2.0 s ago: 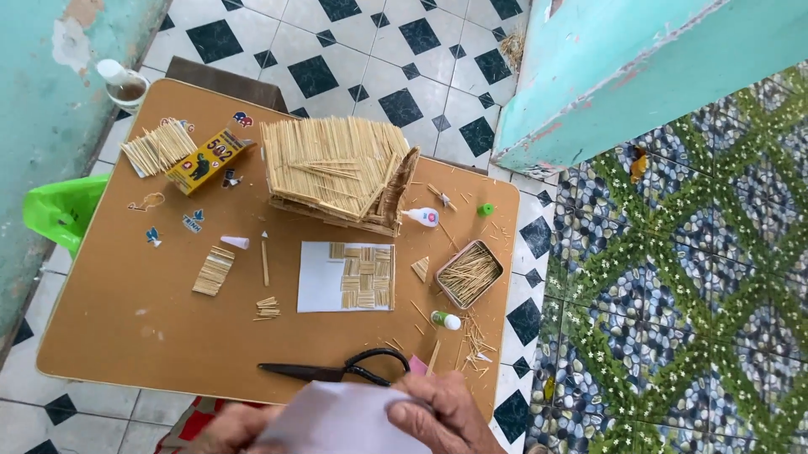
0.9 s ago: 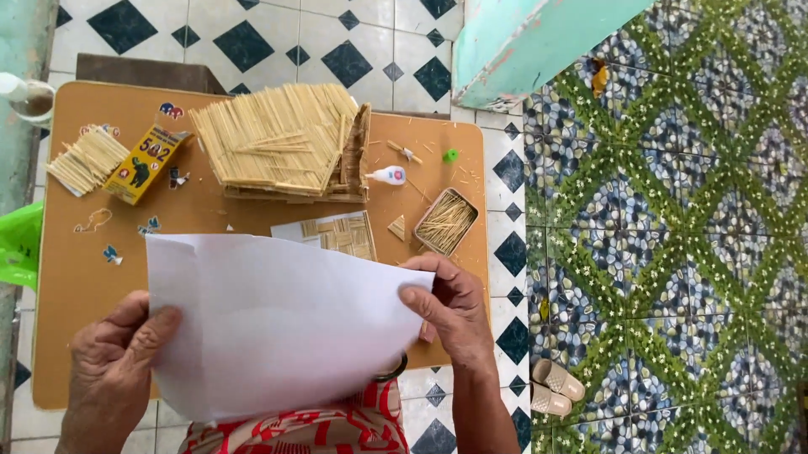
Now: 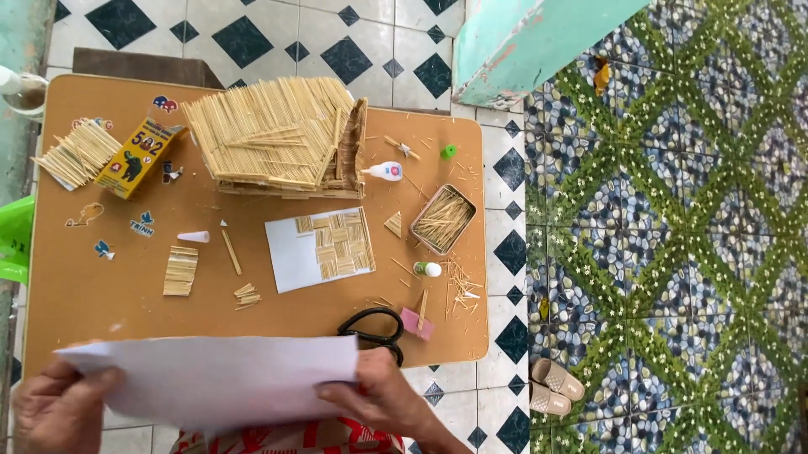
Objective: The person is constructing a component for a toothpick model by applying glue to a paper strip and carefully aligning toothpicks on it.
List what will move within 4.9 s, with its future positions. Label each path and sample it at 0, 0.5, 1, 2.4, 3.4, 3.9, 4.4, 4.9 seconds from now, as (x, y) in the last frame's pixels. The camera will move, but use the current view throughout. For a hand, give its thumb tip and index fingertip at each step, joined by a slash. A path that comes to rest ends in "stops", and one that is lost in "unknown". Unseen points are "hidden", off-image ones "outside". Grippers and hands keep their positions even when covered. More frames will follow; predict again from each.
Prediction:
large white paper sheet: (221, 381) (272, 409) (308, 360) (329, 424) (317, 425) (325, 416) (365, 429) (372, 431)
left hand: (109, 376)/(105, 348) (289, 396)/(281, 354) (343, 331)/(334, 338) (312, 385)/(308, 297) (345, 404)/(326, 401) (361, 421)/(344, 415) (372, 407)/(382, 404) (378, 392)/(353, 402)
right hand: (318, 392)/(325, 388) (326, 409)/(325, 404) (375, 333)/(371, 317) (313, 391)/(299, 377) (334, 394)/(336, 392) (364, 376)/(359, 389) (353, 377)/(363, 374) (363, 375)/(367, 379)

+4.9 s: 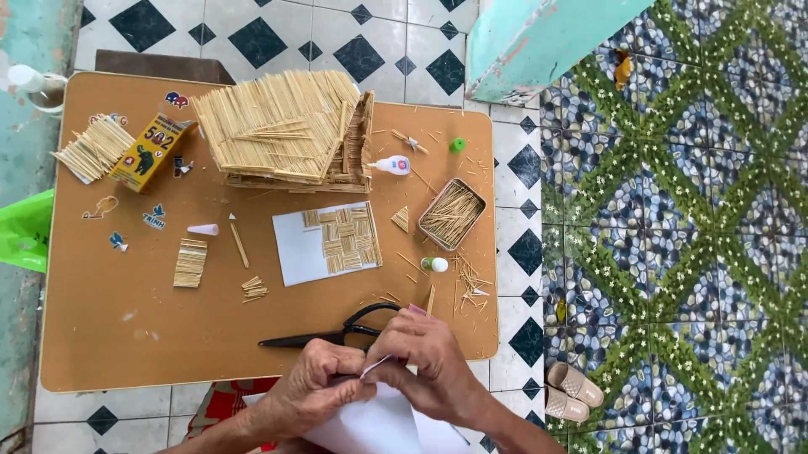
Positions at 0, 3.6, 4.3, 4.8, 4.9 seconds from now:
small white paper piece: (375, 366) (284, 388) (275, 390) (285, 395) (292, 393)
left hand: (380, 387)/(356, 396) outside (330, 131)/(308, 106) unknown
right hand: (363, 368)/(368, 373) (267, 393)/(271, 391) (261, 395)/(259, 393) (276, 390)/(271, 393) (288, 387)/(278, 389)

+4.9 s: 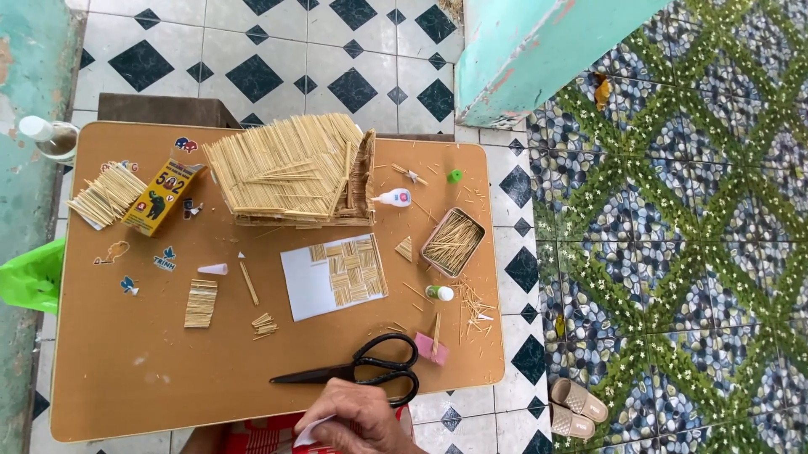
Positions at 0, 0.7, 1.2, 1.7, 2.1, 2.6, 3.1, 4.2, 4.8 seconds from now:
small white paper piece: (312, 430) (349, 338) (382, 338) (358, 298) (369, 302) (357, 298) (360, 297) (374, 294) (375, 291)
green and white glue stick: (439, 291) (439, 291) (439, 291) (439, 291) (456, 293) (435, 304) (429, 318) (405, 312) (399, 313)
right hand: (307, 424)/(298, 426) (356, 344)/(363, 327) (389, 353)/(402, 335) (434, 308)/(453, 280) (451, 300)/(460, 286) (436, 315)/(438, 286) (424, 336)/(436, 318) (397, 322)/(409, 300) (385, 322)/(397, 305)

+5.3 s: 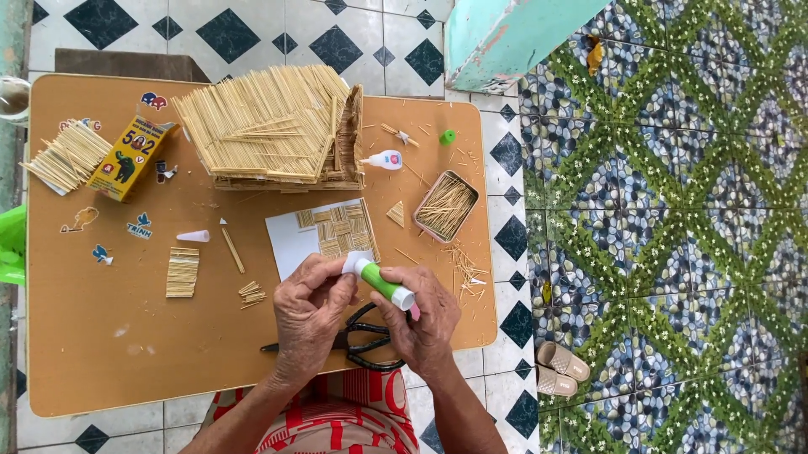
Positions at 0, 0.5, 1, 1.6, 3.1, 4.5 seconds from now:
small white paper piece: (357, 262) (360, 273) (364, 273) (371, 277) (407, 274) (399, 277)
green and white glue stick: (384, 284) (404, 277) (396, 291) (406, 293) (434, 309) (421, 307)
left hand: (355, 277)/(357, 261) (355, 286)/(358, 271) (362, 288)/(365, 272) (368, 290)/(371, 276) (400, 290)/(403, 269) (393, 294)/(401, 271)
right hand: (373, 294)/(389, 273) (403, 293)/(410, 268) (386, 302)/(408, 279) (395, 302)/(420, 283) (419, 318)/(477, 326) (404, 314)/(428, 298)

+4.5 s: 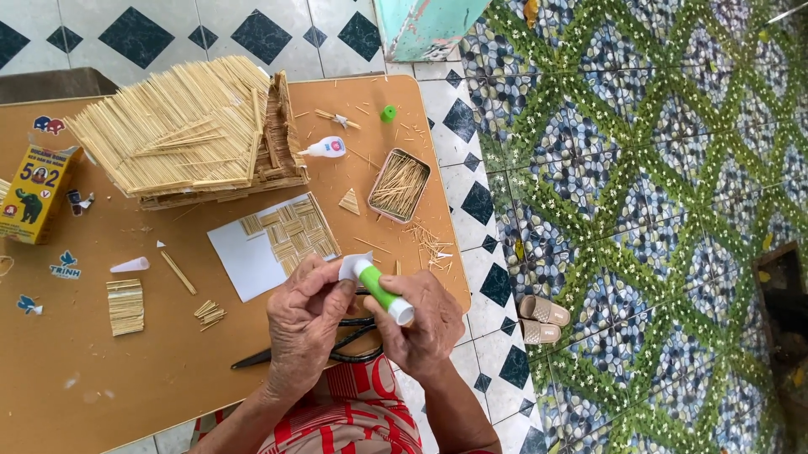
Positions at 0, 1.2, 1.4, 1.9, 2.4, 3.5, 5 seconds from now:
small white paper piece: (355, 266) (345, 265) (348, 267) (326, 261) (321, 260) (346, 267) (359, 296)
green and white glue stick: (383, 291) (466, 269) (460, 276) (415, 246) (397, 233) stops
small bunch of toothpicks: (398, 269) (398, 269) (398, 269) (398, 269) hidden (414, 268) (381, 293)
left hand: (352, 284)/(356, 259) (342, 282)/(344, 275) (343, 282)/(348, 277) (323, 276)/(324, 264) (319, 275)/(321, 263) (343, 282)/(345, 274) (353, 307)/(359, 290)
right hand: (367, 302)/(387, 282) (456, 284)/(460, 258) (444, 283)/(459, 268) (399, 251)/(409, 235) (386, 242)/(397, 221) (412, 280)/(414, 264) (382, 295)/(397, 292)

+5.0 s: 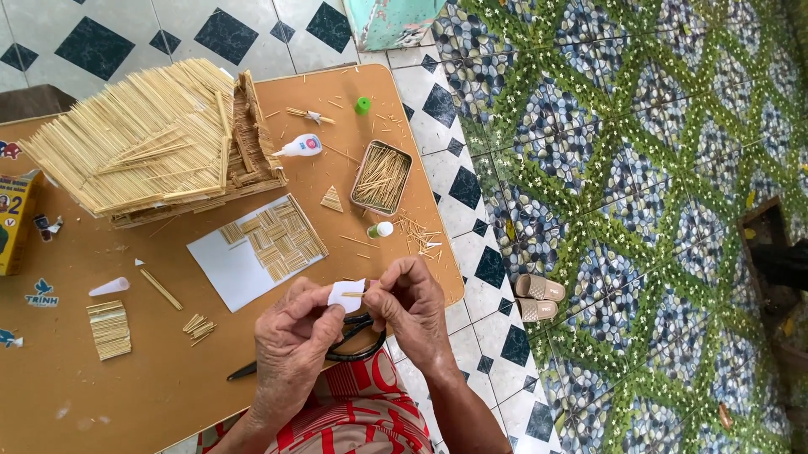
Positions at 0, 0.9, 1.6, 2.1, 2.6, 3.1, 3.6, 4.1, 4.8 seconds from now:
small white paper piece: (346, 295) (343, 296) (340, 291) (335, 290) stops
small bunch of toothpicks: (357, 294) (353, 293) (356, 291) (355, 292) (351, 291) (344, 294) (337, 293) (335, 292) (342, 294)
left hand: (340, 307)/(345, 290) (337, 308)/(342, 290) (333, 306)/(334, 283) (331, 305)/(332, 285) (327, 305)/(328, 285) (327, 306)/(328, 289) (325, 307)/(329, 292) stops
right hand: (368, 293)/(384, 288) (363, 294)/(379, 287) (360, 300)/(369, 288) (354, 310)/(358, 282) (354, 309)/(359, 281) (355, 295)/(350, 286) (349, 291)/(346, 296) (348, 292)/(345, 296) (356, 302)/(350, 292)

